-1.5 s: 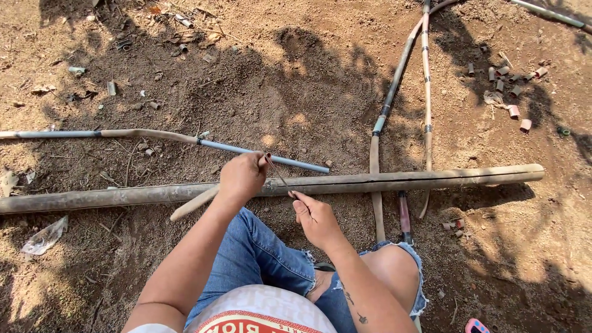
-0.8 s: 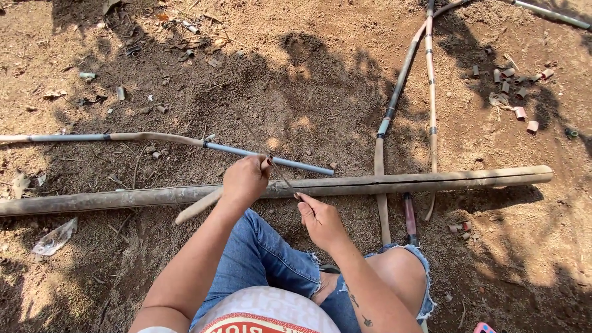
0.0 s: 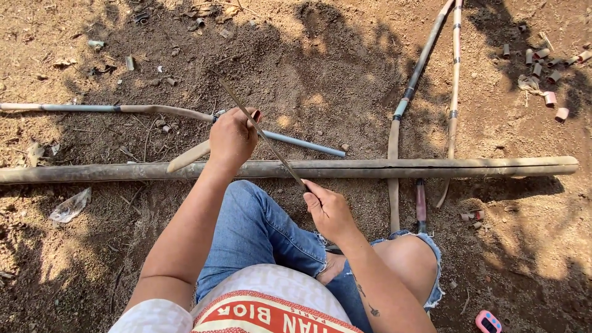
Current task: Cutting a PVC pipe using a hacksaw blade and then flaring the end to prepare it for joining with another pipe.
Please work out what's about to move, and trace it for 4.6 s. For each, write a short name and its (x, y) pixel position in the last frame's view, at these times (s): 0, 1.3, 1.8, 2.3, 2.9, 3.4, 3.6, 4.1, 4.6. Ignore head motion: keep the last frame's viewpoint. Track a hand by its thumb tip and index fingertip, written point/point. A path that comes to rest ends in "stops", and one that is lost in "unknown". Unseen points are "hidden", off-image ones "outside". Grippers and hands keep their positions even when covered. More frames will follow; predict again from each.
hacksaw blade with black handle: (265, 137) (264, 129) (272, 138) (258, 133) (273, 137) (294, 127) (308, 145) (257, 141) (262, 138)
short tan pipe piece with red interior: (212, 144) (211, 152) (236, 131) (237, 141) (249, 183) (255, 185) (252, 165) (198, 146) (200, 144)
left hand: (258, 115)/(257, 117) (251, 125)/(237, 140) (256, 132)/(241, 136) (259, 135)/(242, 148) (294, 168)/(286, 170) (292, 175)/(292, 161) (281, 147)/(281, 148) (250, 111)/(244, 123) (250, 116)/(241, 124)
right hand: (307, 193)/(302, 182) (298, 185)/(295, 175) (298, 181)/(293, 174) (297, 192)/(294, 182) (301, 190)/(298, 182) (304, 190)/(304, 186) (311, 185)/(307, 179) (295, 199)/(296, 184) (303, 196)/(298, 183)

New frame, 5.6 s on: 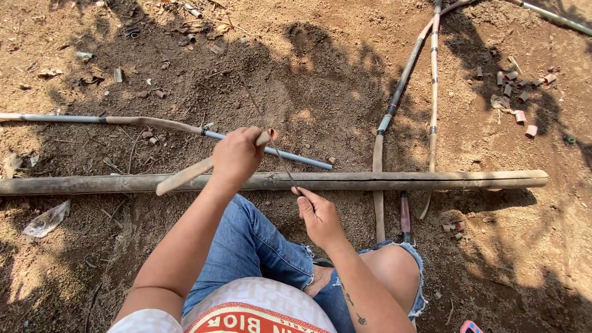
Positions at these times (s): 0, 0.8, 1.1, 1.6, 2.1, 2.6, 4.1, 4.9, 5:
hacksaw blade with black handle: (275, 148) (281, 148) (288, 156) (294, 152) (263, 142) (263, 142) (289, 152) (280, 145) (276, 142)
short tan pipe piece with red interior: (215, 162) (221, 166) (233, 178) (236, 172) (226, 168) (224, 167) (235, 181) (227, 179) (218, 172)
left hand: (265, 141)/(258, 142) (270, 144)/(266, 143) (282, 162)/(279, 156) (278, 148)/(273, 152) (267, 149)/(264, 150) (265, 148)/(262, 149) (284, 165)/(283, 159) (272, 160)/(272, 155) (268, 152)/(265, 149)
right hand: (302, 197)/(292, 190) (304, 196)/(295, 189) (308, 193)/(300, 186) (314, 193)/(304, 187) (299, 201)/(293, 184) (299, 203)/(293, 185) (312, 194)/(305, 181) (305, 194)/(298, 182) (303, 197)/(296, 183)

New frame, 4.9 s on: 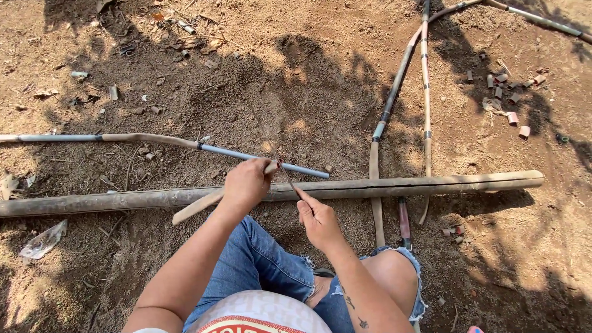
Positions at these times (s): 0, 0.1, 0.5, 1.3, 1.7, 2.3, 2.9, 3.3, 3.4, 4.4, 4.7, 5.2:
hacksaw blade with black handle: (277, 155) (272, 153) (270, 152) (271, 148) (273, 150) (288, 155) (303, 159) (295, 132) (284, 136) (247, 163) stops
short tan pipe piece with red interior: (226, 191) (217, 185) (212, 179) (218, 185) (216, 183) (226, 175) (229, 199) (241, 201) (241, 199) (195, 178) (189, 177) (186, 176)
left hand: (270, 171)/(269, 166) (265, 163)/(262, 160) (258, 154)/(254, 151) (265, 162)/(262, 158) (263, 157)/(259, 154) (247, 136)/(257, 152) (244, 141)/(257, 153) (243, 141)/(269, 167) (244, 141)/(268, 168) (234, 132)/(232, 157) (227, 131)/(227, 153) (224, 134)/(226, 151)
right hand: (302, 202)/(295, 190) (301, 206)/(294, 192) (301, 205)/(293, 192) (300, 203)/(292, 190) (301, 202)/(294, 189) (305, 199)/(300, 186) (300, 205)/(304, 185) (306, 204)/(301, 187) (303, 207)/(299, 190) (289, 219)/(283, 198) stops

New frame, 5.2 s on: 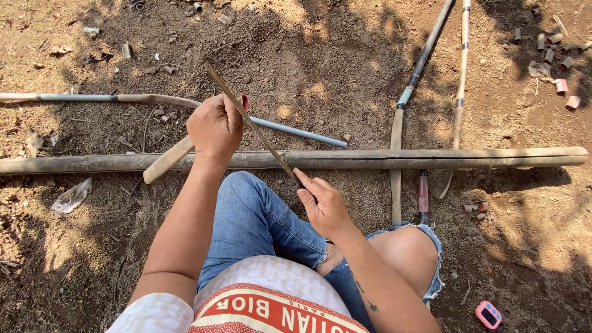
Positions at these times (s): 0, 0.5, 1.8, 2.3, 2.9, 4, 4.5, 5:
hacksaw blade with black handle: (257, 131) (258, 125) (262, 123) (266, 122) (261, 119) (280, 127) (271, 121) (272, 118)
short tan pipe piece with red interior: (193, 142) (199, 143) (199, 141) (206, 144) (199, 139) (220, 150) (211, 146) (205, 142)
left hand: (232, 95)/(235, 115) (244, 104)/(242, 123) (246, 99)/(243, 116) (252, 101)/(249, 123) (245, 96)/(242, 118) (271, 116)/(267, 132) (263, 108)/(260, 127) (254, 98)/(253, 118)
right hand: (301, 191)/(295, 169) (302, 188)/(295, 167) (301, 187)/(295, 167) (305, 188)/(298, 167) (303, 187)/(296, 166) (311, 180)/(304, 160) (310, 182)/(302, 161) (307, 180)/(299, 161)

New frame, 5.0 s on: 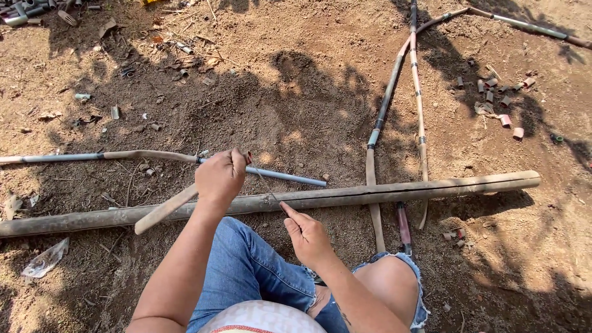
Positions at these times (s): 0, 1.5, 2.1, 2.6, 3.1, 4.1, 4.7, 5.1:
hacksaw blade with black handle: (254, 166) (260, 172) (265, 172) (277, 173) (248, 168) (243, 175) stops
short tan pipe piece with red interior: (192, 192) (210, 201) (212, 201) (228, 199) (239, 198) (200, 193) stops
left hand: (238, 151)/(237, 168) (253, 163)/(251, 182) (255, 165)/(254, 183) (246, 154)/(262, 180) (237, 151)/(252, 175) (231, 153)/(236, 169) (236, 158)/(235, 177) (233, 154)/(231, 173)

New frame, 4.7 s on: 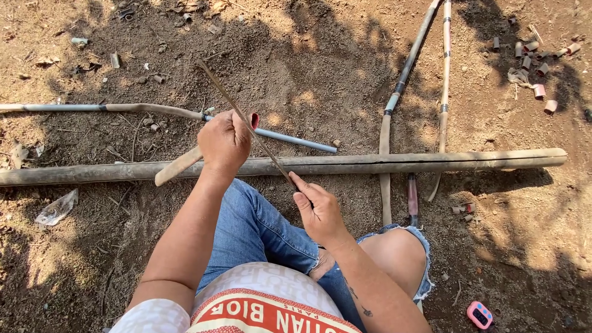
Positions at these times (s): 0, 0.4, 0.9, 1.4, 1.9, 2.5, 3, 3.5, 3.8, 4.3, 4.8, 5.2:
hacksaw blade with black handle: (251, 130) (252, 130) (258, 132) (271, 132) (270, 135) (276, 139) (261, 128) (256, 135) (269, 126) (292, 125) (309, 127) (328, 127)
short tan pipe piece with red interior: (204, 151) (202, 148) (201, 147) (211, 153) (217, 160) (222, 165) (225, 175) (239, 158) (247, 148) (241, 178) (264, 193) (281, 222)
left hand: (243, 112)/(241, 132) (239, 107)/(236, 128) (239, 104)/(243, 127) (256, 117)/(256, 138) (260, 123)/(256, 144) (264, 130)/(263, 151) (260, 143)/(261, 156) unknown
right hand: (298, 193)/(290, 173) (298, 194)/(291, 173) (299, 191)/(291, 172) (304, 187)/(296, 169) (302, 188)/(295, 169) (302, 185)/(295, 167) (297, 189)/(296, 169) (281, 178)/(280, 158) (293, 179)/(291, 161) (301, 182)/(302, 165) (293, 189)/(305, 172) (307, 190)/(312, 173)

